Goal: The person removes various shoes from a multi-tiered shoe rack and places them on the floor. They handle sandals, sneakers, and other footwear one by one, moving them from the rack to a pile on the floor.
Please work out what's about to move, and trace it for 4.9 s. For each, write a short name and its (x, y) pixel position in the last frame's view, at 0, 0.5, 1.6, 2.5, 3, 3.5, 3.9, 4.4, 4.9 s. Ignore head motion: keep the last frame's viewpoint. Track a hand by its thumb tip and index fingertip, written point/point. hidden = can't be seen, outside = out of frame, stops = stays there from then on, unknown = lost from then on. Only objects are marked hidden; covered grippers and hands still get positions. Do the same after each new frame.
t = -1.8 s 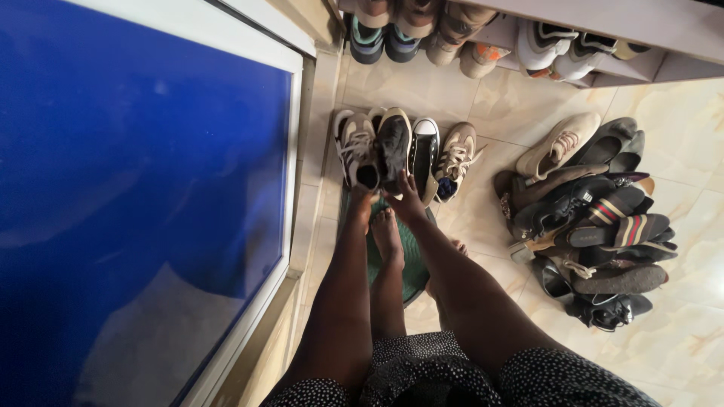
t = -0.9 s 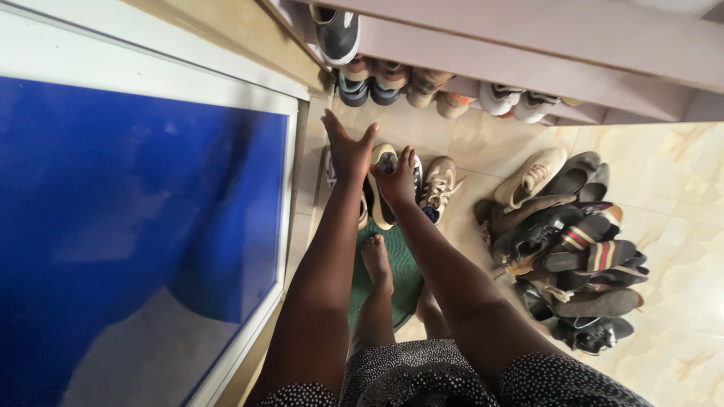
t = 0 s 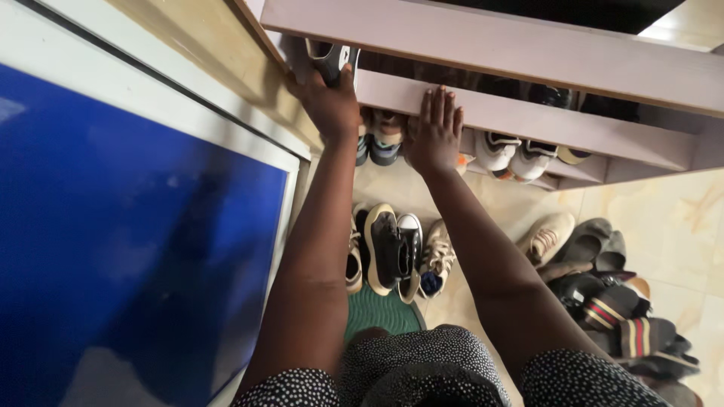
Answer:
black canvas high-top with white toe cap: (331, 59) (336, 32) (330, 195) (332, 228) (385, 255) stops
brown sneaker with beige sole: (348, 152) (348, 152) (348, 93) (363, 200) (391, 209) (405, 206) (414, 225) stops
brown sneaker with beige sole: (388, 127) (388, 127) hidden (403, 191) (419, 237) (427, 248) (490, 304) stops
worn tan lace-up shoe: (422, 169) (422, 169) (422, 169) (422, 169) (422, 169) (436, 89) (442, 86) (432, 65) (442, 115)
worn tan lace-up shoe: (456, 111) (456, 111) (456, 111) (456, 111) (456, 111) (456, 111) (477, 103) (480, 62) (495, 110)
left hand: (351, 65)/(314, 58) (343, 43)/(324, 43) (330, 215)/(320, 215) (338, 223)/(328, 219) (390, 223)/(373, 194) (446, 119)/(411, 83) (451, 118)/(426, 82) (450, 124)/(419, 101) (440, 167)/(422, 153)
right hand: (403, 121)/(431, 86) (405, 105)/(433, 61) (363, 102)/(362, 79) (386, 241)/(378, 237) (404, 240)/(403, 231) (400, 228)/(400, 218) (433, 148)/(468, 103) (437, 126)/(461, 88) (447, 154)/(448, 150)

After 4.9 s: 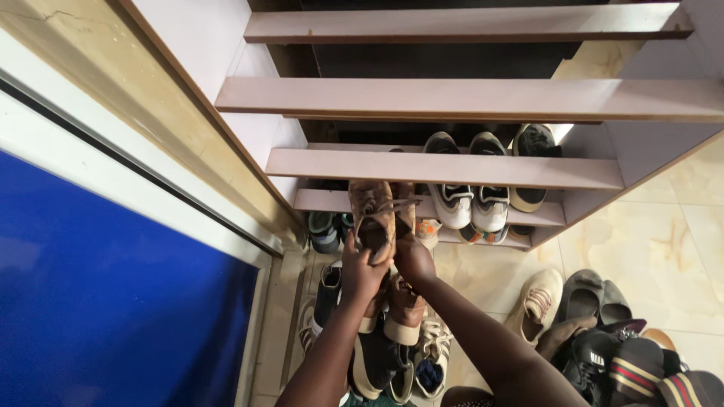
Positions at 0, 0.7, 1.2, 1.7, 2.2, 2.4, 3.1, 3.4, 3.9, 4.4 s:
brown sneaker with beige sole: (370, 311) (370, 311) (370, 311) (370, 311) (370, 311) (370, 311) (370, 311) (370, 311) (370, 311) (360, 332)
worn tan lace-up shoe: (372, 218) (381, 298) (452, 296) stops
worn tan lace-up shoe: (403, 203) (399, 271) (477, 297) stops
black and white running sneaker: (448, 181) (448, 181) (448, 181) (444, 193) (424, 291) (426, 341) (394, 404) stops
black and white running sneaker: (489, 182) (489, 182) (489, 182) (481, 196) (462, 272) (452, 317) (458, 316) (444, 300) (444, 307) (448, 370)
black sneaker with cream sole: (532, 167) (532, 167) (532, 167) (532, 167) (532, 167) (532, 167) (513, 192) (504, 192) (463, 246) (416, 298)
left hand: (389, 261)/(372, 254) (413, 353)/(378, 350) (457, 280)/(447, 236) (446, 242)/(447, 231) (461, 356)/(452, 341) (479, 399)/(465, 378) (453, 298)/(445, 277) (418, 316)/(408, 288) (406, 326)/(405, 311) (364, 288)/(357, 281)
right hand: (397, 254)/(396, 251) (424, 334)/(418, 326) (475, 289)/(475, 268) (470, 226)/(477, 223) (482, 331)/(483, 320) (484, 367)/(486, 360) (501, 213)/(513, 207) (496, 213)/(510, 208) (482, 316)/(488, 296) (449, 345)/(450, 329)

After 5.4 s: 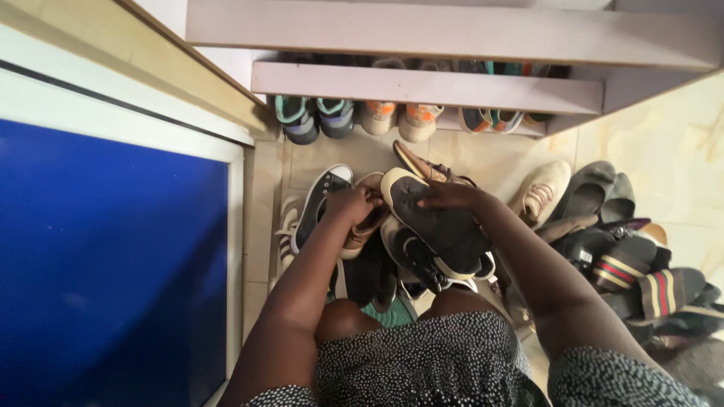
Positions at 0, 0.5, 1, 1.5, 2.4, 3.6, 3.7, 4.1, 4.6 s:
brown sneaker with beige sole: (364, 217) (369, 212) (366, 215) (339, 210) stops
black sneaker with cream sole: (436, 223) (469, 285) stops
beige knit sneaker with orange heel: (379, 110) (379, 110) (379, 123) (396, 146) (388, 153) (332, 229) (319, 234) (313, 197) (288, 129)
beige knit sneaker with orange heel: (421, 114) (427, 105) (424, 109) (446, 128) (431, 141) (445, 156) (446, 186) (395, 235) (390, 196)
grey and black sneaker with mint lining: (296, 118) (296, 118) (296, 118) (296, 118) (296, 118) (296, 118) (296, 118) (296, 118) (287, 76)
grey and black sneaker with mint lining: (336, 115) (336, 115) (336, 115) (336, 115) (336, 115) (336, 115) (336, 115) (336, 115) (331, 77)
left hand: (382, 202)/(366, 191) (381, 189)/(362, 185) (379, 185)/(367, 188) (391, 204)/(366, 203) (381, 176)/(367, 158) (306, 244)/(306, 224) (295, 243)/(290, 244) (316, 160)/(323, 159) (300, 113)/(293, 82)
right hand: (417, 207)/(416, 184) (395, 134)/(394, 92) (387, 133)/(388, 108) (407, 172)/(404, 167) (437, 172)/(452, 152) (448, 159)/(451, 147) (452, 165)/(454, 166) (339, 180)/(341, 175) (331, 104)/(314, 72)

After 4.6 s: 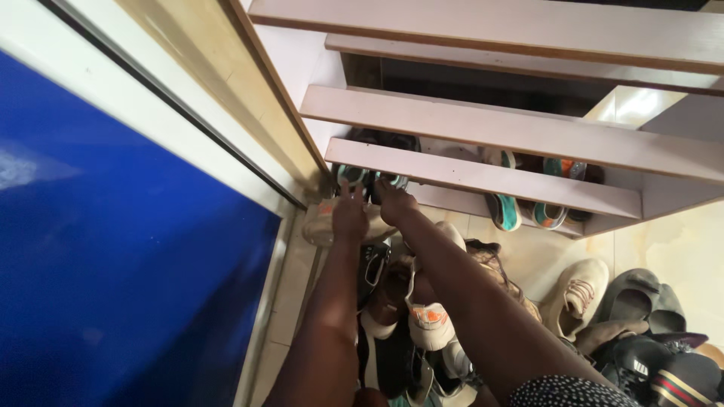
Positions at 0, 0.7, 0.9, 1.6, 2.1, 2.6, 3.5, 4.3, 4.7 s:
grey and black sneaker with mint lining: (351, 179) (372, 184) (373, 187) (340, 209) (297, 255) (310, 195) stops
grey and black sneaker with mint lining: (389, 184) (411, 194) (411, 197) (406, 209) (358, 253) (378, 236) (414, 218) stops
green and orange canvas sneaker: (553, 201) (553, 201) (553, 201) (553, 201) (553, 201) (553, 201) (543, 216) (505, 279) (506, 280)
dark brown shoe: (584, 203) (584, 203) (584, 203) (584, 203) (584, 203) (584, 203) (584, 203) (584, 203) (600, 200)
left hand: (358, 209)/(358, 184) (373, 209)/(375, 207) (373, 210)/(374, 210) (337, 239)/(331, 241) (329, 272)/(303, 242) (389, 269)/(363, 230) (496, 281)/(497, 248) (493, 268)/(487, 235) (487, 274)/(485, 244)
right hand: (387, 205)/(377, 179) (400, 226)/(399, 209) (398, 220)/(398, 214) (395, 223)/(394, 217) (377, 273)/(373, 272) (379, 254)/(386, 220) (518, 236)/(547, 217) (507, 290)/(513, 280) (526, 241)/(539, 224)

